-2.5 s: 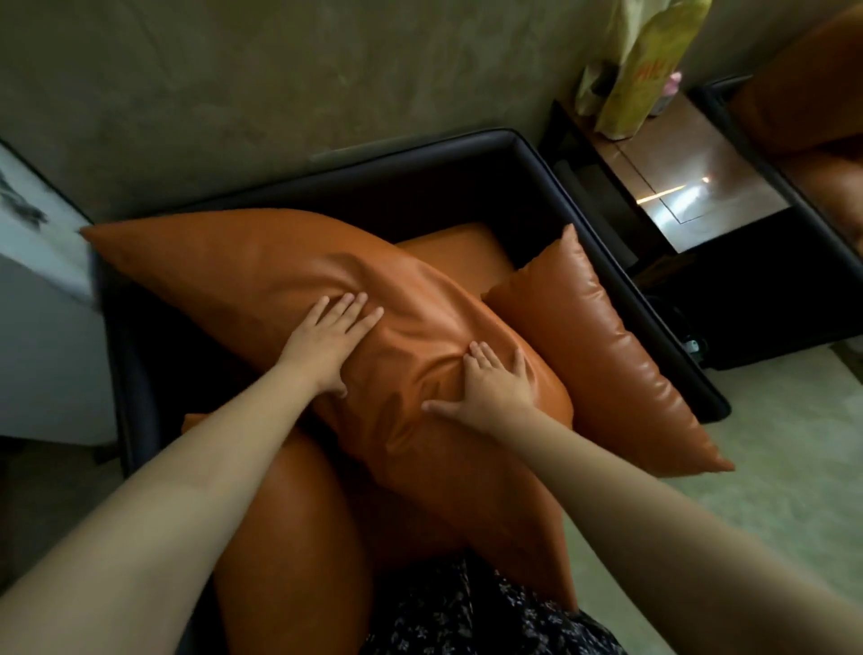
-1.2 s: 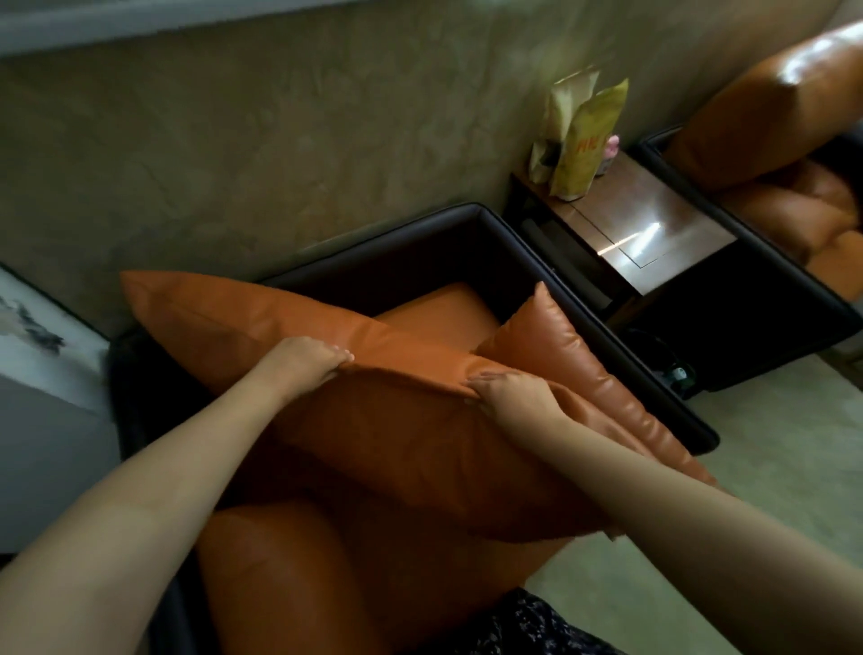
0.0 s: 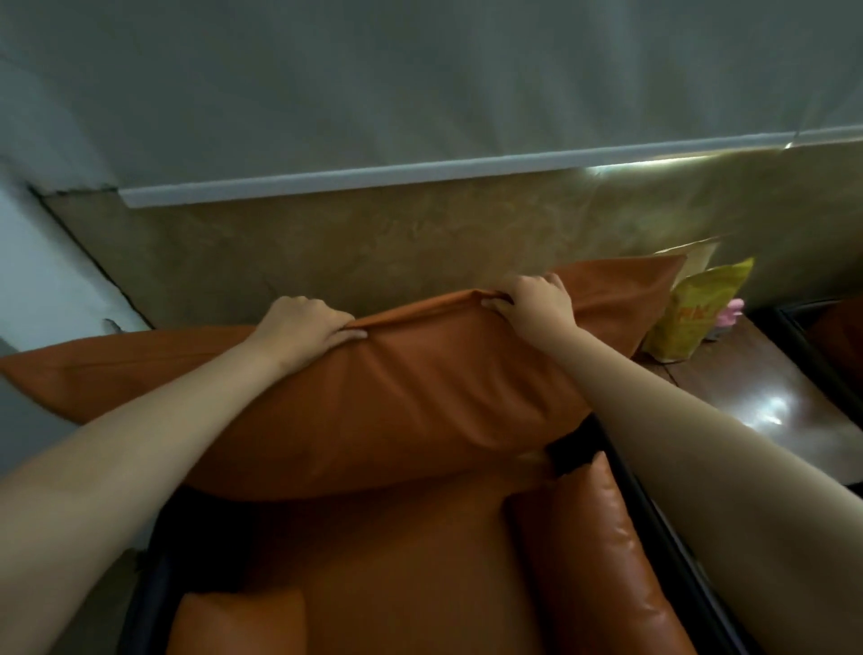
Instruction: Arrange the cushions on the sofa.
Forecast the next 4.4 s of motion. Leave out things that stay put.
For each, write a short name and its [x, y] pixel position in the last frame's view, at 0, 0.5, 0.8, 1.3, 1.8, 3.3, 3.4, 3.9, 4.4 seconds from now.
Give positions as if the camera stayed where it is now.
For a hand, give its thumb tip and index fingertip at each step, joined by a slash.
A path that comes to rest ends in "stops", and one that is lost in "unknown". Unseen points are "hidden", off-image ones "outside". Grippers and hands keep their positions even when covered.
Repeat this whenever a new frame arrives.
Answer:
large orange leather cushion: [398, 398] [398, 447] [396, 438] [394, 433] [394, 432] [400, 408] [401, 405] [401, 418] [401, 418]
left hand: [369, 326]/[354, 326] [376, 400]/[361, 404] [341, 435]/[330, 383] [343, 437]/[318, 375] [347, 432]/[319, 372] [387, 442]/[305, 450] [387, 435]/[306, 446] [382, 483]/[305, 462] [306, 593]/[229, 543]
right hand: [487, 291]/[495, 291] [467, 378]/[467, 376] [451, 417]/[461, 363] [449, 425]/[464, 363] [447, 423]/[460, 364] [412, 444]/[485, 436] [411, 437]/[484, 431] [422, 481]/[489, 453] [298, 633]/[362, 551]

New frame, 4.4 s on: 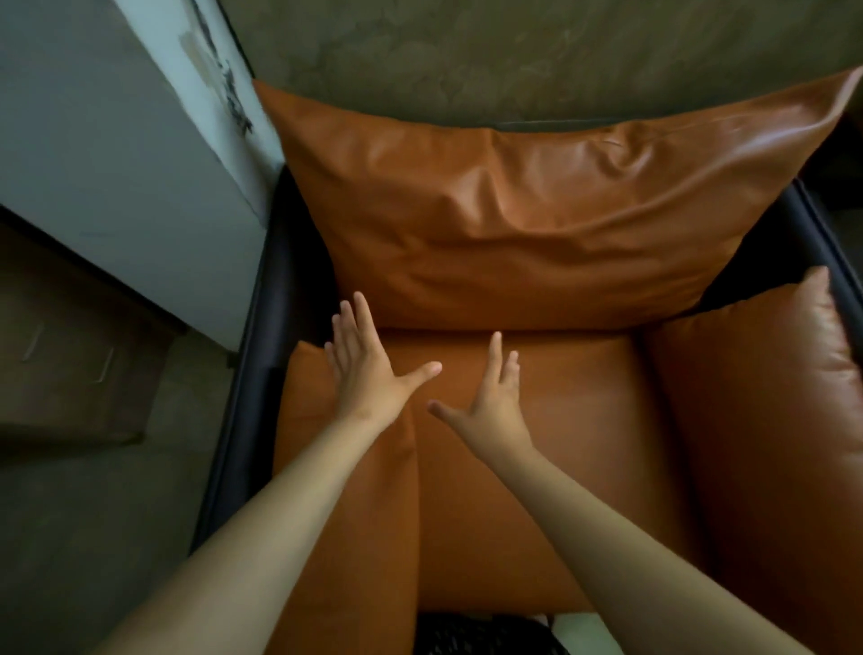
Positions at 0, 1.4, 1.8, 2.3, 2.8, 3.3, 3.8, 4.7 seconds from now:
small orange leather cushion: [361, 520] [363, 442] [369, 440] [354, 421] [341, 400] stops
small orange leather cushion: [769, 446] [769, 446] [769, 446] [769, 446] [769, 446] [721, 444] [720, 402] [812, 423]
left hand: [438, 359]/[349, 290] [341, 370]/[297, 352] [337, 373]/[288, 356] [426, 383]/[395, 337] [619, 452]/[589, 391] outside/[749, 500] [858, 491]/[737, 451] outside/[789, 466]
right hand: [426, 400]/[501, 330] [338, 388]/[409, 376] [340, 396]/[411, 383] [441, 399]/[498, 379] [612, 452]/[680, 436] outside [856, 503]/outside outside

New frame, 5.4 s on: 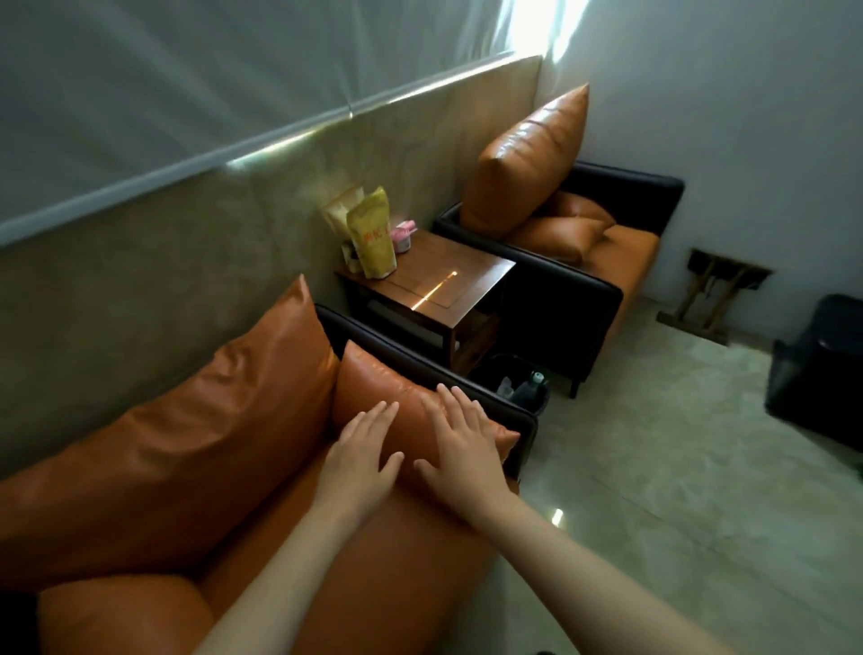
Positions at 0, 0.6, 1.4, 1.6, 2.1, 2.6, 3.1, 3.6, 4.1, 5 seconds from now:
left hand: [403, 444]/[394, 392] [628, 374]/[629, 318] [766, 299]/[743, 290] [732, 275]/[716, 267] [712, 236]/[697, 224] [731, 185]/[714, 174] [706, 164]/[690, 154] [650, 155]/[634, 149] [604, 179]/[582, 175] [581, 218]/[552, 222]
right hand: [415, 453]/[421, 386] [652, 387]/[658, 333] [800, 302]/[799, 291] [771, 273]/[770, 262] [733, 223]/[733, 212] [735, 178]/[732, 165] [714, 154]/[712, 143] [658, 146]/[657, 141] [620, 166]/[616, 163] [587, 219]/[592, 223]

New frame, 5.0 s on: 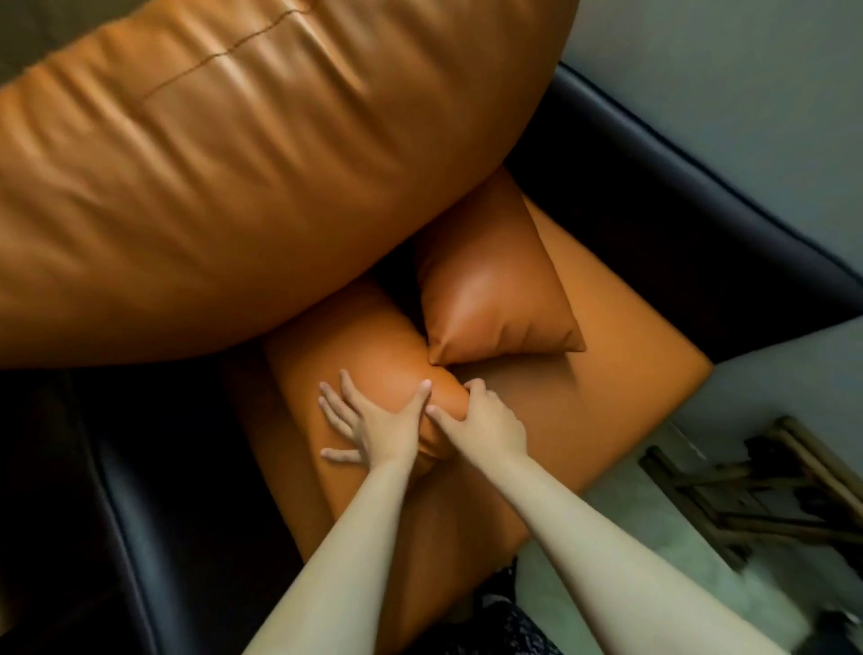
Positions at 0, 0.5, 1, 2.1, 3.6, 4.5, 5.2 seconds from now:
small orange leather cushion: [364, 378] [326, 399] [315, 413] [331, 418] [349, 518] [314, 567] [297, 565]
left hand: [424, 381]/[339, 370] [344, 426]/[273, 402] [341, 444]/[268, 415] [328, 383]/[255, 393] [323, 557]/[264, 529] [301, 542]/[222, 541] [273, 550]/[221, 513]
right hand: [428, 404]/[466, 388] [354, 456]/[393, 434] [344, 478]/[399, 462] [315, 402]/[384, 359] [327, 559]/[399, 480] outside/[332, 565] outside/[344, 581]

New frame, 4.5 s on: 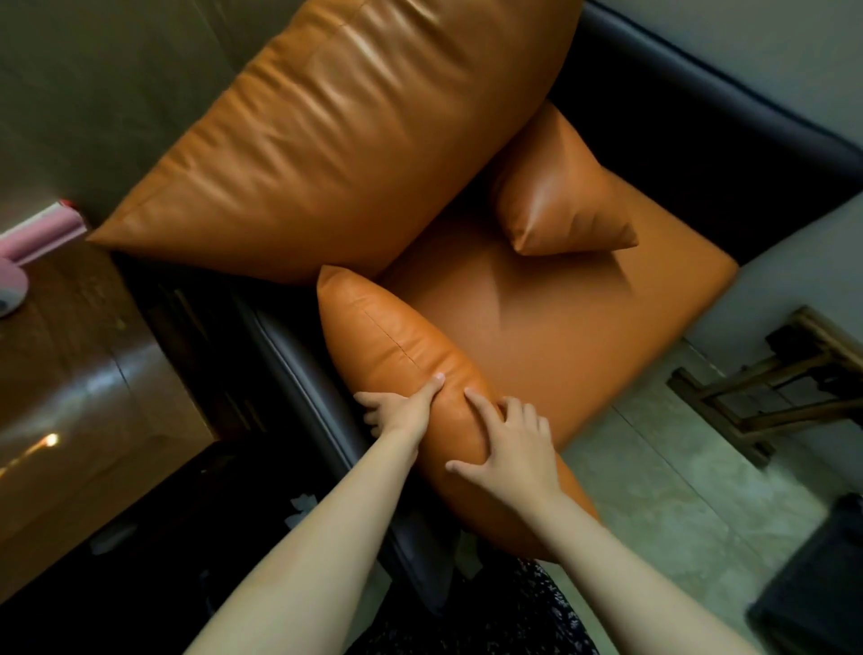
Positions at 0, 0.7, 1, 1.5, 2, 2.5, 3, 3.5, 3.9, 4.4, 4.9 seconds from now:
small orange leather cushion: [445, 405] [429, 405] [427, 405] [425, 408] [426, 414] [444, 416] [413, 284] stops
small orange leather cushion: [560, 192] [560, 192] [560, 192] [560, 192] [560, 192] [560, 192] [560, 192] [556, 181] [552, 183] [562, 181] [612, 159]
left hand: [443, 371]/[361, 394] [423, 376]/[360, 370] [419, 364]/[340, 374] [408, 358]/[344, 385] [420, 379]/[350, 345] [438, 321]/[384, 285] [529, 242]/[484, 225] [530, 216]/[508, 234] [526, 219]/[513, 232] [527, 212]/[519, 215] [596, 169]/[598, 184]
right hand: [445, 465]/[472, 385] [420, 465]/[478, 405] [417, 456]/[475, 378] [418, 457]/[465, 383] [415, 458]/[468, 381] [470, 372]/[532, 309] [538, 275]/[583, 222] [551, 248]/[577, 179] [549, 249]/[572, 169] [556, 253]/[583, 176] [612, 209]/[648, 138]

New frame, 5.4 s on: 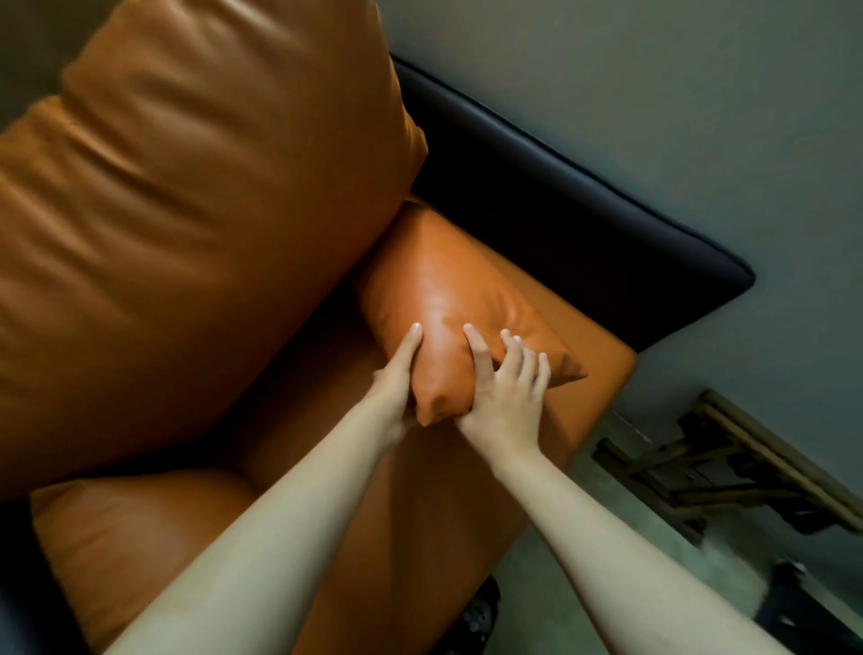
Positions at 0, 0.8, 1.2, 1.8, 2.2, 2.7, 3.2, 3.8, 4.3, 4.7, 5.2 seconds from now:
large orange leather cushion: [189, 243] [189, 243] [189, 243] [189, 243] [189, 243] [189, 243] [189, 243] [205, 206] [231, 197] [271, 214] [333, 195]
small orange leather cushion: [452, 311] [472, 286] [491, 292] [477, 296] [500, 299] [525, 315] [533, 317] [531, 319] [537, 308] [553, 303] [559, 302]
left hand: [431, 319]/[416, 356] [529, 306]/[467, 315] [467, 328]/[479, 327] [458, 323]/[468, 312] [493, 340]/[484, 284] [532, 341]/[508, 274] [487, 300]/[465, 240] [390, 260]/[435, 222] [375, 250]/[405, 221] [431, 284]/[457, 207] [517, 330]/[582, 252]
right hand: [449, 402]/[476, 328] [515, 375]/[551, 329] [476, 376]/[548, 308] [480, 362]/[510, 286] [524, 342]/[532, 286] [549, 374]/[583, 305] [491, 346]/[537, 263] [458, 321]/[487, 239] [506, 302]/[538, 230] [513, 289]/[552, 222] [548, 347]/[592, 265]

